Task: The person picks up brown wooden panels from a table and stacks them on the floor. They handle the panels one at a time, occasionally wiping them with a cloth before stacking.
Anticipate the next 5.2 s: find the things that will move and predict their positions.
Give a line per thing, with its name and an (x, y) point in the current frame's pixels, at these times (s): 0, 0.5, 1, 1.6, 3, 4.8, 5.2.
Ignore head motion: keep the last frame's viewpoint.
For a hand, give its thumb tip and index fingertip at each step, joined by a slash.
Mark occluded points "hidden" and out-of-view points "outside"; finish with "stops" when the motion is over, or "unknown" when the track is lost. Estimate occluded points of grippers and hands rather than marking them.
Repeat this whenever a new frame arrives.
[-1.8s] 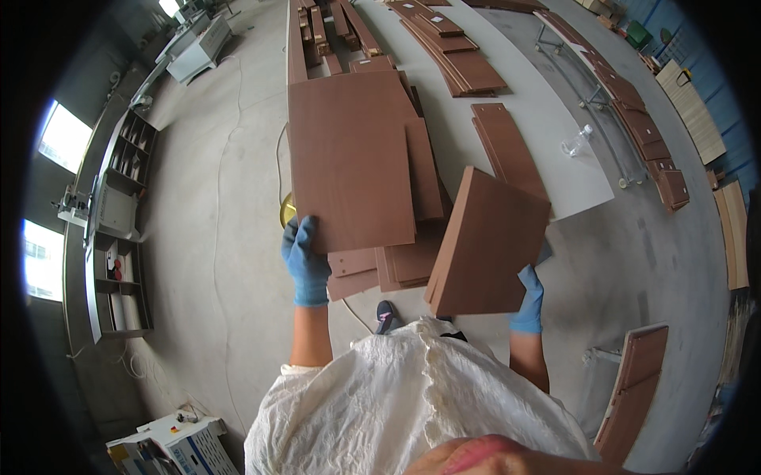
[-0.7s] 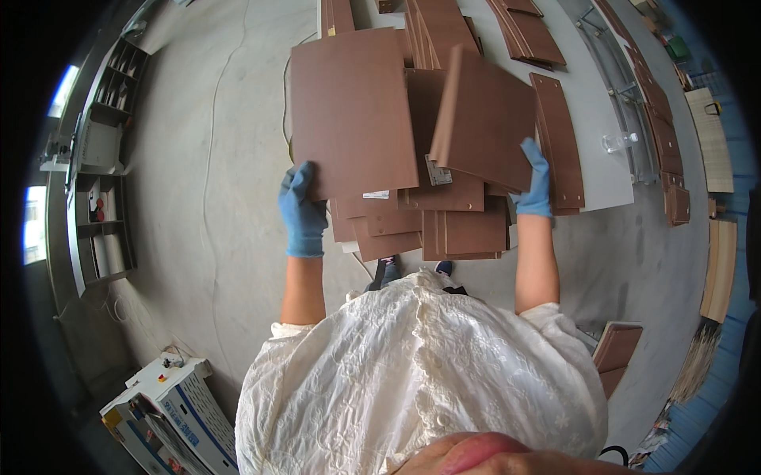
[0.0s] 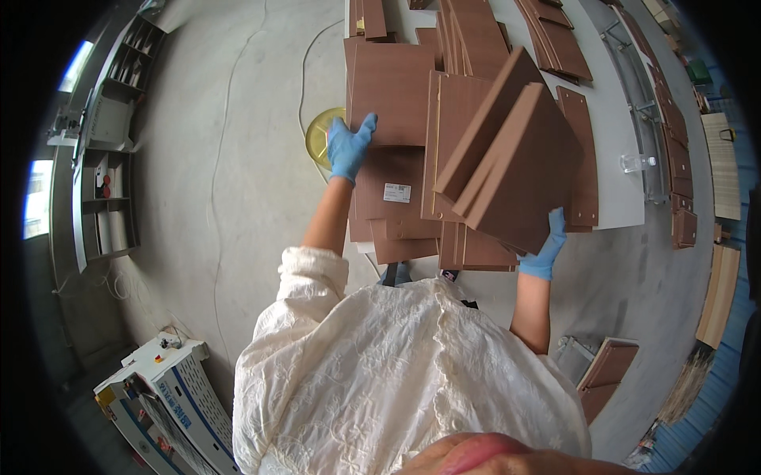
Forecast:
plain brown wooden panel: (493, 113) (542, 157) (598, 216) (638, 300) (684, 176) (572, 15) (572, 15)
brown wooden panel with a groove and label on one side: (390, 95) (374, 85) (525, 129) (648, 246) (670, 126) (585, 50) (597, 43)
stack of small brown panels: (523, 169) (557, 226) (597, 276) (616, 324) (685, 198) (563, 11) (571, 2)
left hand: (370, 119)/(349, 123) (323, 102)/(324, 102) (401, 179)/(413, 164) (614, 235)/(615, 231) (654, 128)/(651, 127) (584, 59)/(580, 65) (579, 25)/(575, 27)
right hand: (556, 208)/(547, 186) (576, 267)/(571, 244) (601, 306)/(598, 287) (614, 346)/(610, 335) (689, 210)/(682, 205) (567, 6)/(559, 12) outside/(567, 2)

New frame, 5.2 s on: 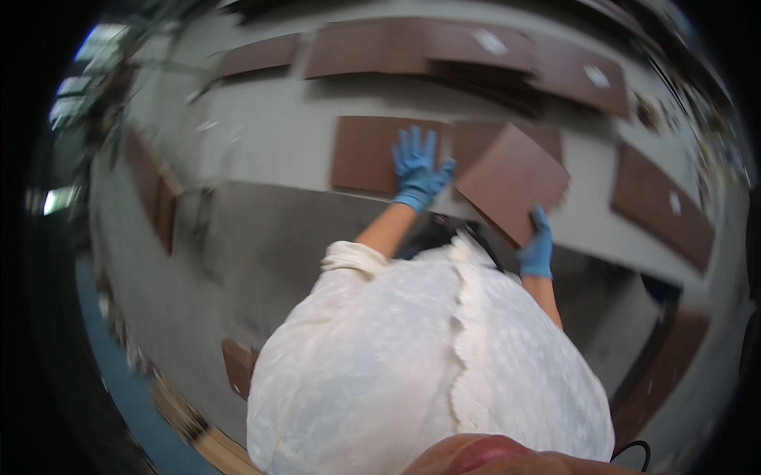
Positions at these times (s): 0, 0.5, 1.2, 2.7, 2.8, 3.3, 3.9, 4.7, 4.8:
stack of small brown panels: (514, 180) (590, 202) (579, 184) stops
beige wiping cloth: (701, 171) (701, 171) (701, 171) (701, 171) (698, 165) (679, 125) (502, 139) (503, 144) (506, 153)
left hand: (450, 165)/(431, 134) (452, 197)/(463, 165) (484, 200)/(480, 162) (552, 215)/(551, 174) (553, 214)/(552, 173) (546, 189)/(532, 156) (513, 178)/(493, 138) (484, 170)/(485, 146) (498, 188)/(507, 164)
right hand: (538, 209)/(528, 202) (595, 226)/(592, 218) (613, 195)/(610, 209) (689, 180)/(696, 190) (689, 182)/(694, 191) (649, 148)/(651, 139) (530, 174)/(530, 156) (513, 186)/(528, 158) (513, 186)/(527, 158)

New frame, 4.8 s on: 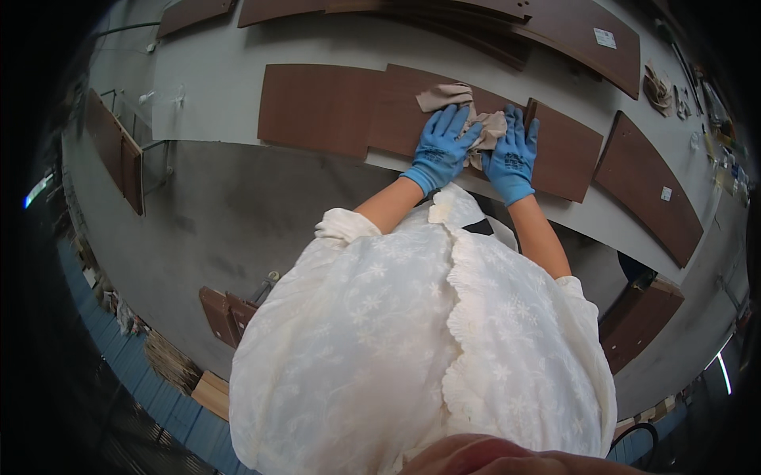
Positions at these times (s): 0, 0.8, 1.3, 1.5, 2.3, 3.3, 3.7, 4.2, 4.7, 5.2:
brown wooden panel with a groove and label on one side: (319, 109) (319, 109) (319, 109) (319, 109) (319, 109) (319, 109) (319, 109) (319, 109) (306, 108) (301, 126)
beige wiping cloth: (466, 116) (279, 93) (329, 75) (300, 65) (344, 112) (240, 126) (494, 118) (329, 39) (291, 41) (291, 41)
left hand: (461, 143)/(474, 117) (283, 101)/(271, 91) (331, 90)/(326, 68) (298, 79)/(290, 69) (343, 123)/(337, 103) (244, 118)/(241, 112) (468, 137)/(478, 110) (319, 44)/(308, 27) (299, 118)/(263, 140) (289, 142)/(289, 141)
right hand: (480, 141)/(501, 112) (364, 145)/(356, 114) (367, 144)/(358, 115) (366, 144)/(357, 114) (370, 156)/(360, 126) (358, 168)/(349, 140) (472, 153)/(491, 131) (468, 154)/(483, 133) (448, 187)/(455, 147) (461, 178)/(456, 160)

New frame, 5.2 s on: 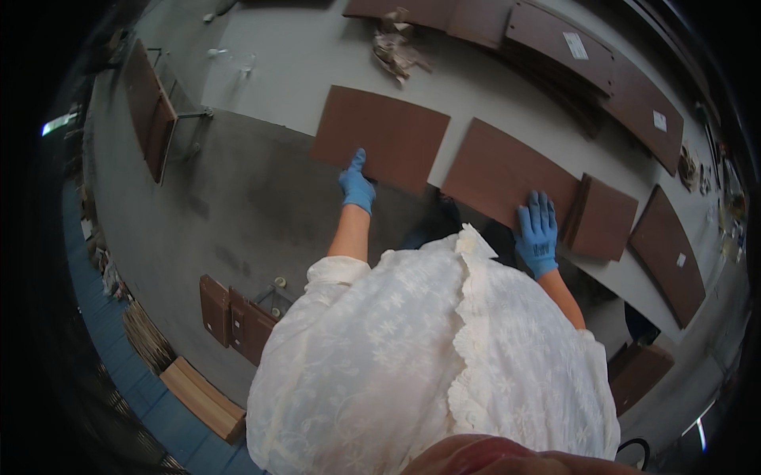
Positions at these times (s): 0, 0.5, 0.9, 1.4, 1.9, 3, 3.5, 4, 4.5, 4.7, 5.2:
plain brown wooden panel: (509, 176) (486, 115) (392, 133) (405, 128) (412, 126) (403, 142) (412, 139) stops
brown wooden panel with a groove and label on one side: (380, 137) (383, 143) (358, 159) (371, 159) (384, 167) (360, 104) stops
left hand: (361, 150)/(357, 149) (373, 158)/(368, 152) (365, 157)/(392, 146) (396, 155)/(394, 152) (393, 155)/(392, 149) (393, 151)/(398, 146) stops
right hand: (523, 224)/(524, 206) (526, 173)/(521, 155) (433, 176)/(426, 153) (452, 196)/(447, 175) (470, 141)/(479, 109) (450, 158)/(458, 124) (519, 184)/(529, 162) (548, 190)/(563, 170) (577, 228)/(612, 223) unknown

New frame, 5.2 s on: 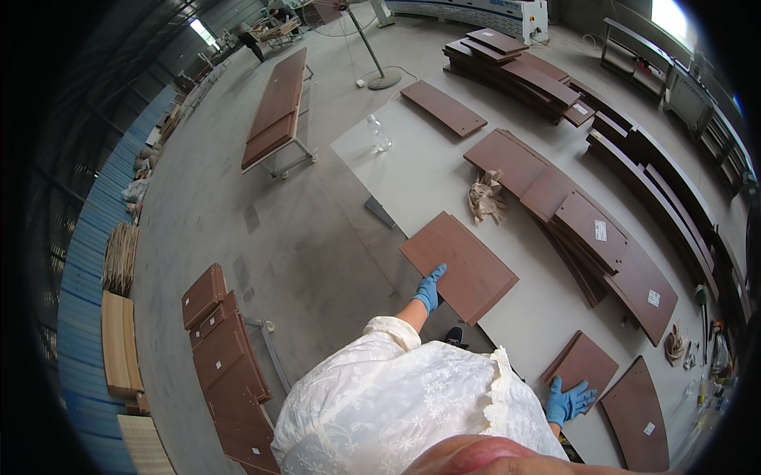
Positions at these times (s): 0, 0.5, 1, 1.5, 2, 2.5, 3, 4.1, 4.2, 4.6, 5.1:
plain brown wooden panel: (459, 267) (460, 268) (459, 269) (458, 268) (457, 268) (458, 267) (455, 268) (506, 299) (526, 309) (586, 431) outside
brown wooden panel with a groove and label on one side: (444, 220) (445, 219) (444, 219) (443, 218) (443, 219) (444, 217) hidden (556, 305) (573, 322) (587, 451) outside
left hand: (442, 265)/(445, 266) (441, 266)/(444, 267) (441, 266)/(443, 266) (441, 267)/(442, 267) (441, 266)/(441, 266) (441, 266)/(441, 266) (436, 264)/(444, 265) (488, 294)/(496, 290) (507, 299)/(515, 296) (585, 416)/(598, 412) outside
right hand: (557, 381)/(589, 382) (539, 399)/(579, 376) (550, 392)/(577, 376) (553, 391)/(575, 376) (553, 390)/(575, 376) (554, 391)/(575, 376) (549, 391)/(576, 373) (558, 383)/(575, 371) (574, 394)/(567, 372) outside/(547, 453) outside

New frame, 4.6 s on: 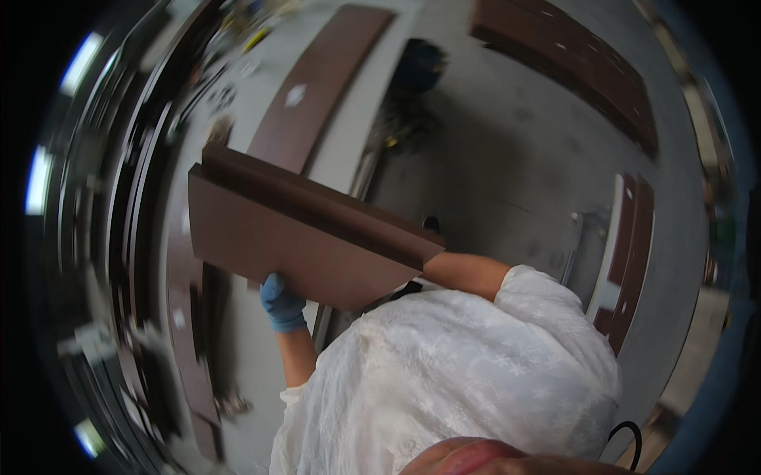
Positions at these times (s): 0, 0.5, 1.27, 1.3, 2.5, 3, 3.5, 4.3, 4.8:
plain brown wooden panel: (297, 243) (519, 101) (606, 67) (608, 66) (571, 46) (559, 52) stops
brown wooden panel with a groove and label on one side: (323, 204) (543, 110) (619, 83) (620, 81) (592, 57) (578, 57) stops
left hand: (276, 281)/(275, 245) (504, 106)/(502, 97) (606, 56)/(607, 66) (607, 55)/(608, 65) (567, 37)/(563, 40) (556, 45)/(552, 46) stops
right hand: (383, 226)/(362, 236) (544, 141)/(523, 140) (619, 97)/(611, 91) (619, 94)/(612, 88) (602, 67)/(600, 72) (588, 64)/(586, 68) (581, 65)/(585, 62) (575, 62)/(578, 58) (575, 63)/(579, 58)

